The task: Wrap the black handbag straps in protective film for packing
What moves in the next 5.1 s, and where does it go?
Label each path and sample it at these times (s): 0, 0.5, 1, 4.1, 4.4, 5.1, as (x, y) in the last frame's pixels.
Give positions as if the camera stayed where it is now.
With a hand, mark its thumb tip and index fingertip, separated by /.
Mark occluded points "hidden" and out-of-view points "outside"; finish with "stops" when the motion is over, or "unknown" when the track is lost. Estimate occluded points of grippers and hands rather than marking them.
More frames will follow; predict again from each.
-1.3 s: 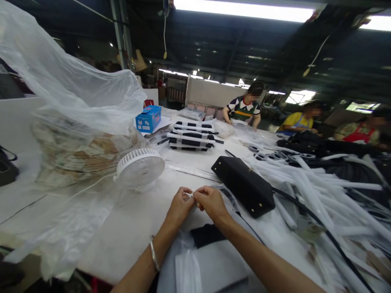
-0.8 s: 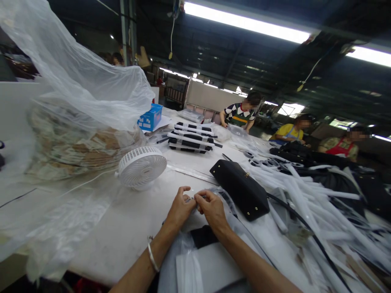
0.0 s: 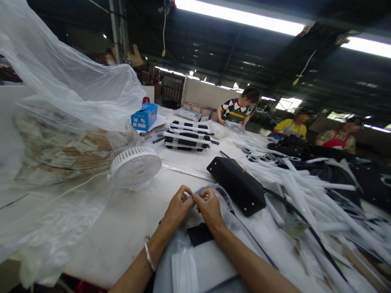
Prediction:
black handbag wrapped in film: (189, 128) (189, 128) (189, 128) hidden (192, 122) (198, 166)
right hand: (194, 194)/(201, 196) (197, 203)/(201, 201) (196, 204)/(189, 192) unknown

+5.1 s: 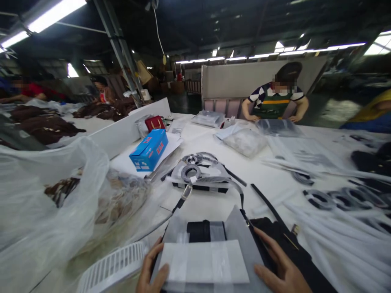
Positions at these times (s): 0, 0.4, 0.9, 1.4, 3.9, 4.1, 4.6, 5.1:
black handbag wrapped in film: (206, 256) (207, 250) (220, 261) outside (200, 175) (199, 174) (204, 183) (215, 198)
black handbag wrapped in film: hidden hidden outside hidden (200, 190) (200, 190) hidden hidden
coiled film-wrapped strap: (191, 173) (191, 173) (189, 177) outside hidden hidden hidden hidden
right hand: (258, 260)/(255, 229) (249, 232)/(246, 216) (196, 183)/(194, 179) (220, 289)/(216, 285) (228, 164)/(223, 169) (230, 162)/(227, 167) (239, 195)/(241, 187) (249, 192)/(249, 186)

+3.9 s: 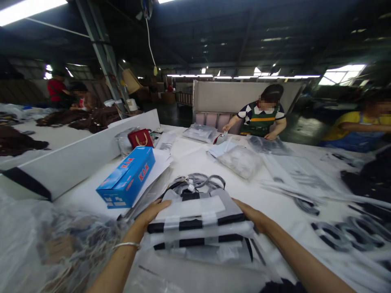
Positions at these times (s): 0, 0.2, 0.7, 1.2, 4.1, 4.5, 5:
black handbag wrapped in film: (195, 212) (195, 210) (201, 225) (217, 250) outside stops
left hand: (170, 199)/(166, 199) (171, 199)/(168, 200) (169, 213)/(167, 200) (178, 229)/(171, 211) unknown
right hand: (232, 198)/(225, 202) (235, 196)/(229, 199) (253, 250)/(249, 229) (263, 241)/(258, 226) unknown

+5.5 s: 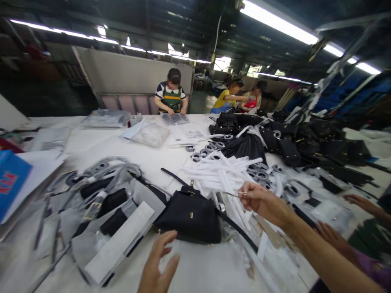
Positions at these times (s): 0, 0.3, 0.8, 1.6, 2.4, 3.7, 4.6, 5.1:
brown hang tag with string: (221, 203) (171, 221) (131, 242) (116, 281) outside (108, 264) (100, 272) (98, 275)
left hand: (179, 250)/(178, 231) (177, 230)/(173, 205) (143, 239)/(143, 234) outside/(115, 261) outside (106, 266)/(114, 269) (89, 287)/(93, 285) (95, 282)/(98, 283)
right hand: (245, 196)/(247, 195) (194, 208)/(195, 207) (142, 240)/(146, 235) (117, 262)/(126, 274) outside/(149, 290) (95, 252)/(110, 259) (101, 275)/(113, 269) (92, 271)/(106, 266)

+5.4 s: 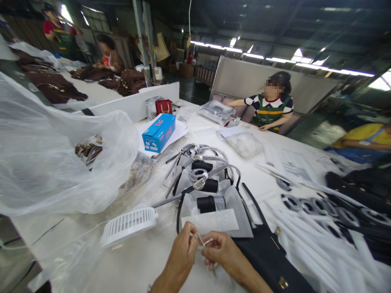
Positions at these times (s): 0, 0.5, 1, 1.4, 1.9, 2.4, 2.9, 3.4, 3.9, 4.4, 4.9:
brown hang tag with string: (205, 244) (202, 245) (206, 227) (206, 233) (194, 219) (201, 220) (189, 219) (182, 206) (178, 204) (183, 203) (185, 202)
left hand: (196, 232)/(196, 238) (193, 230)/(195, 235) (190, 214)/(194, 220) (184, 202)/(186, 200) (179, 194)/(181, 192) (187, 192)/(189, 189) (180, 198)/(181, 199) (179, 210)/(180, 213) (174, 201)/(173, 204) (180, 213)/(185, 206) (178, 201)/(181, 203)
right hand: (199, 254)/(201, 248) (196, 242)/(194, 233) (210, 217)/(206, 218) (202, 200)/(200, 205) (192, 192)/(193, 192) (191, 203)/(191, 205) (190, 207)/(188, 198) (190, 202)/(189, 201) (182, 204)/(183, 206) (186, 205)/(180, 206) (188, 204)/(185, 197)

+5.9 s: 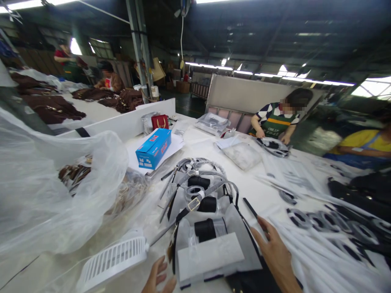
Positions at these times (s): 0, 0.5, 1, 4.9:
black handbag wrapped in film: (211, 246) (216, 236) (203, 204) (187, 288)
right hand: (251, 227)/(255, 219) (249, 222)/(245, 217) (236, 202)/(237, 198) outside

